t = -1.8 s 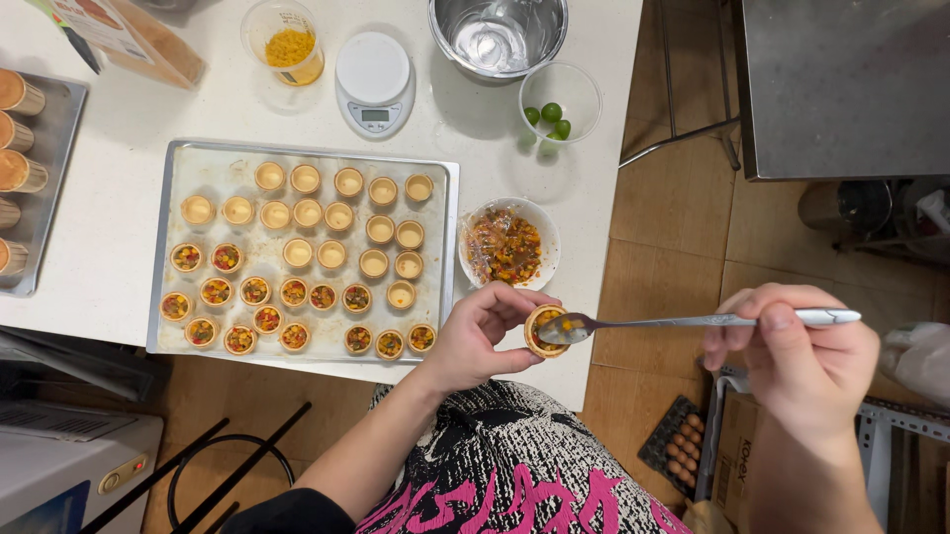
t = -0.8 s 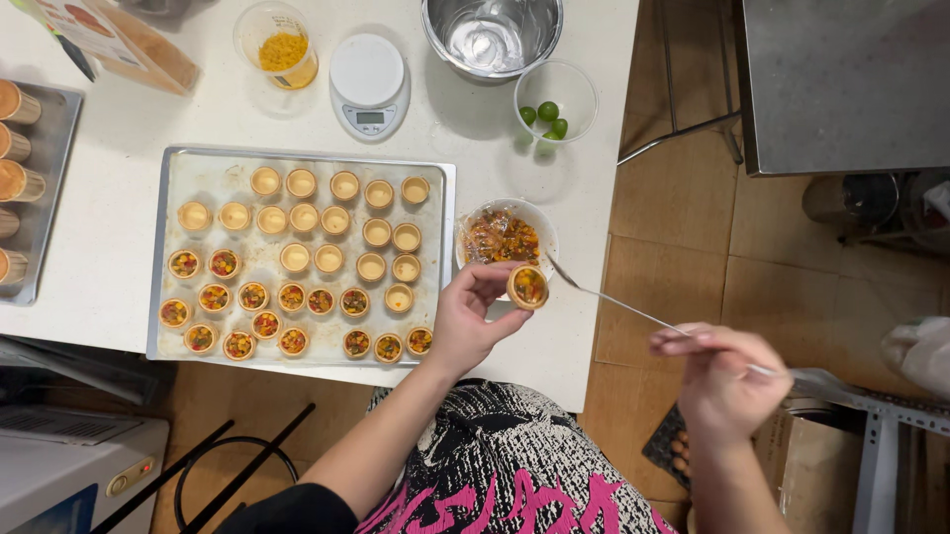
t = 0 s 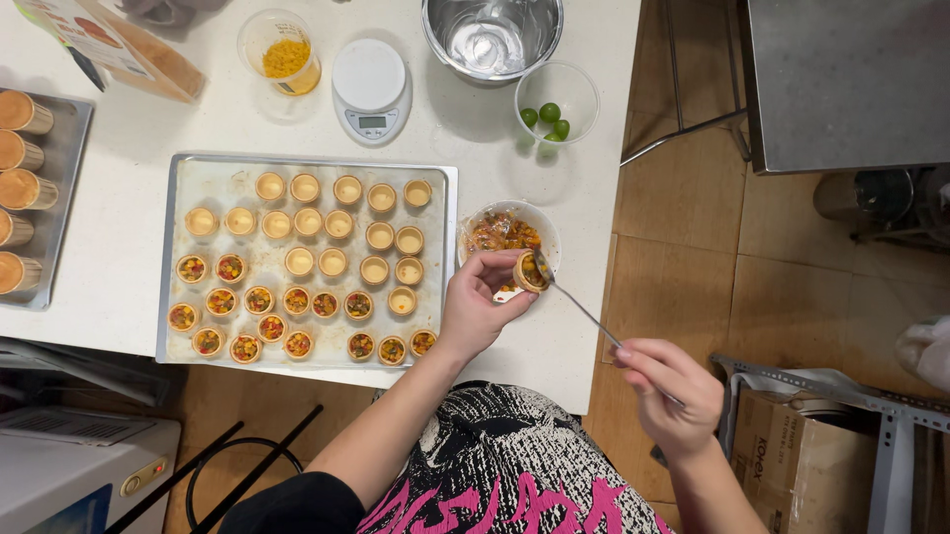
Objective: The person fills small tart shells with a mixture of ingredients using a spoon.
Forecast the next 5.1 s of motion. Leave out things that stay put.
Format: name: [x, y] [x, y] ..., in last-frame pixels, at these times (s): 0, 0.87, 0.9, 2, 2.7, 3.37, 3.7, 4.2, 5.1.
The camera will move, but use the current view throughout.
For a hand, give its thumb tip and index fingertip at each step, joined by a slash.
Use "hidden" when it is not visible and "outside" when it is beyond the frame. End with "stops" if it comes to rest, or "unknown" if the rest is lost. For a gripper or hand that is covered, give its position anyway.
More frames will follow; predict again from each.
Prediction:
long metal spoon: [606, 331] [607, 306] [608, 306] [616, 307] stops
small round tart shell: [530, 271] [540, 247] [542, 246] stops
left hand: [532, 295]/[518, 264] [543, 264]/[534, 234] [545, 261]/[536, 232] [553, 258]/[552, 225] stops
right hand: [625, 368]/[625, 348] [647, 335]/[624, 322] [648, 334]/[625, 321] [660, 331]/[635, 319] stops

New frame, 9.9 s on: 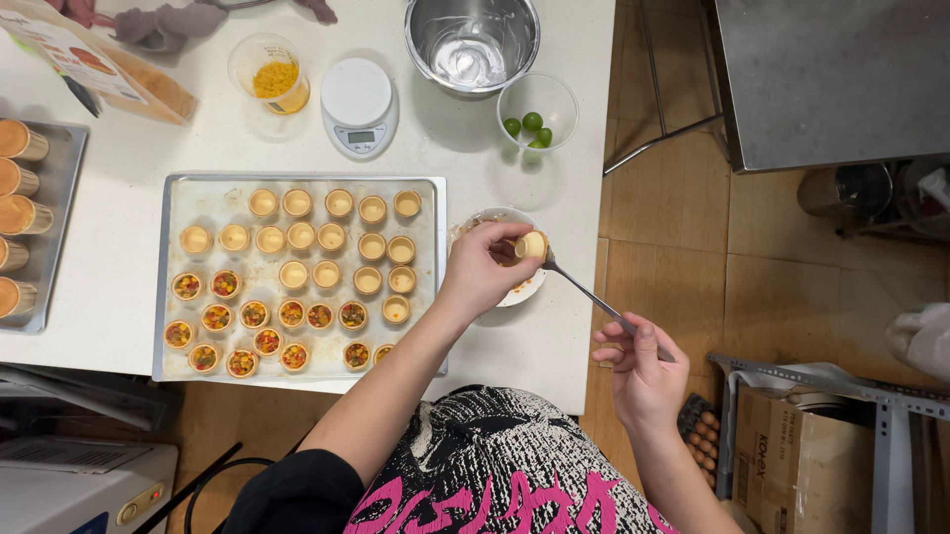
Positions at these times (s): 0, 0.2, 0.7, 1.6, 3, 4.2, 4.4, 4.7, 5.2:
long metal spoon: [606, 306] [614, 309] [654, 344] [675, 398] [569, 361] [565, 363] [567, 363] [591, 351] [605, 355]
small round tart shell: [531, 248] [538, 253] [538, 271] [536, 307] [394, 356] [424, 301] [424, 306] stops
left hand: [538, 260]/[532, 233] [542, 268]/[537, 238] [532, 298]/[523, 251] [538, 331]/[522, 281] [427, 366]/[406, 331] [437, 320]/[434, 284] [440, 328]/[432, 285] [411, 329]/[396, 290] [408, 321]/[389, 293]
right hand: [647, 329]/[624, 318] [660, 336]/[637, 324] [711, 380]/[692, 366] [710, 458]/[712, 417] [604, 370]/[590, 365] [597, 372]/[584, 369] [600, 375]/[587, 369] [623, 366]/[609, 358] [636, 368]/[622, 358]

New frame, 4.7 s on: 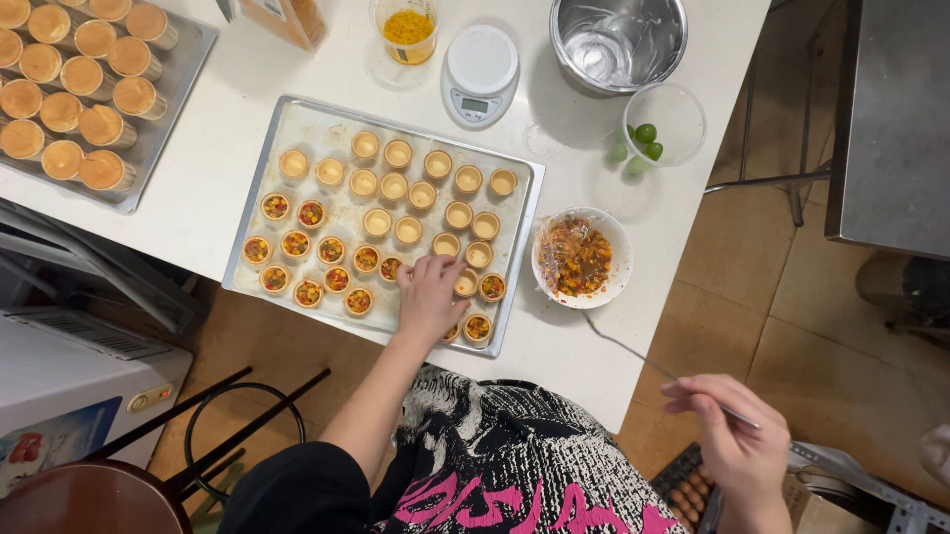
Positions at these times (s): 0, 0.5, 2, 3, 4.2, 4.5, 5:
long metal spoon: [665, 372] [680, 380] [706, 390] [648, 370] [720, 353] [663, 315] [617, 297]
small round tart shell: [465, 283] [464, 281] [576, 322] [543, 318] [559, 326] [534, 310] [526, 300]
left hand: [468, 305]/[463, 263] [471, 297]/[460, 264] [574, 341]/[602, 314] [555, 346]/[552, 302] [578, 356]/[571, 304] [550, 335]/[538, 287] [540, 324]/[522, 278]
right hand: [697, 395]/[683, 384] [712, 400]/[698, 387] [764, 408]/[737, 398] [656, 395]/[652, 386] [767, 399]/[755, 373] [691, 333]/[681, 317] [627, 311]/[622, 301]

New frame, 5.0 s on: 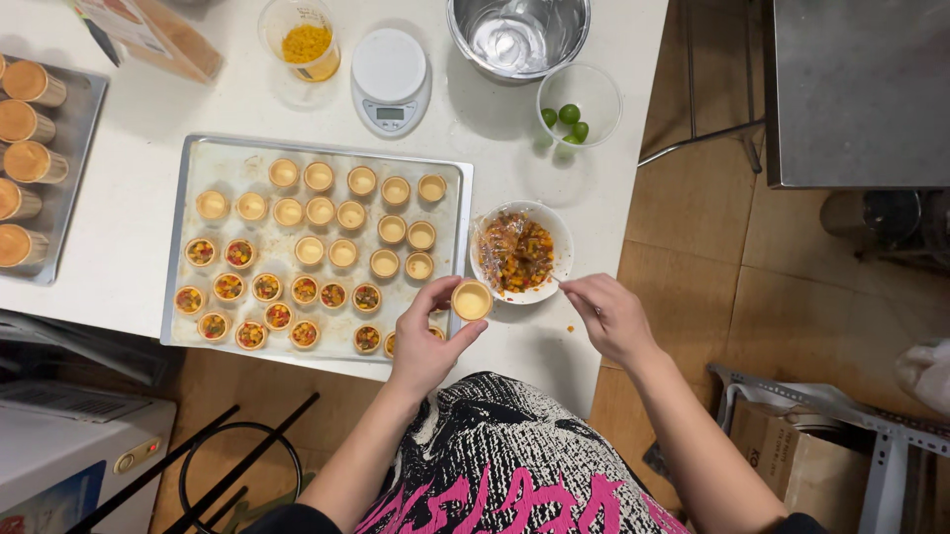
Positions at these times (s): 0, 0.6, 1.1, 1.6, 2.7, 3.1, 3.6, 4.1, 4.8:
long metal spoon: [561, 282] [582, 271] [634, 269] [620, 273] [564, 274] [557, 280] [565, 293] [572, 271] [556, 298]
small round tart shell: [472, 300] [479, 300] [502, 279] [505, 268] [465, 291] [471, 295] [479, 294] [473, 289] [472, 290]
left hand: [483, 323]/[459, 279] [489, 322]/[471, 281] [508, 302]/[495, 259] [513, 289]/[497, 249] [474, 311]/[455, 273] [480, 314]/[463, 277] [488, 316]/[470, 276] [481, 310]/[463, 271] [481, 311]/[463, 272]
right hand: [573, 295]/[566, 286] [608, 266]/[593, 268] [682, 275]/[664, 271] [655, 269]/[638, 268] [576, 290]/[570, 283] [569, 294]/[563, 287] [579, 310]/[572, 300] [581, 287]/[574, 278] [571, 307]/[561, 298]

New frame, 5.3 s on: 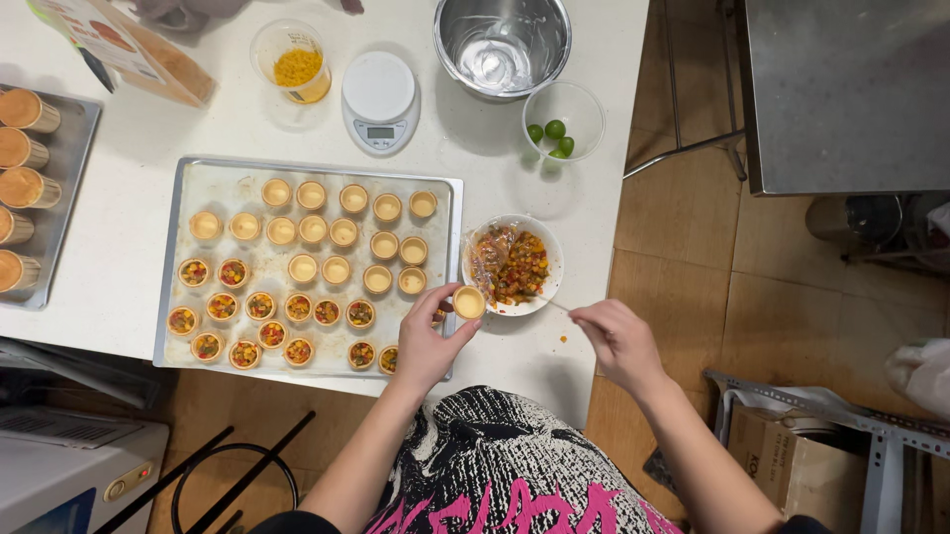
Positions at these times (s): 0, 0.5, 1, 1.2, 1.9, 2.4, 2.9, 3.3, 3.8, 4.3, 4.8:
long metal spoon: [563, 307] [549, 304] [547, 309] [559, 302] [555, 300] [623, 295] [612, 307] [597, 323] [622, 329] [629, 340] [628, 339]
small round tart shell: [469, 303] [473, 303] [473, 303] [474, 304] [476, 303] [496, 297] [547, 312] [550, 312] [543, 311] [536, 313] [538, 317]
left hand: [478, 323]/[460, 286] [482, 325]/[463, 286] [482, 323]/[464, 286] [482, 323]/[464, 286] [484, 326]/[464, 287] [503, 318]/[486, 276] [549, 339]/[538, 291] [553, 339]/[540, 292] [548, 338]/[535, 290] stops
right hand: [577, 323]/[573, 317] [565, 315]/[558, 309] [564, 323]/[558, 317] [579, 306]/[566, 304] [575, 299]/[563, 300] [667, 295]/[649, 296] [643, 300]/[632, 300] [609, 336]/[604, 327] [654, 334]/[646, 336] [670, 348]/[660, 350] [677, 349]/[662, 344]

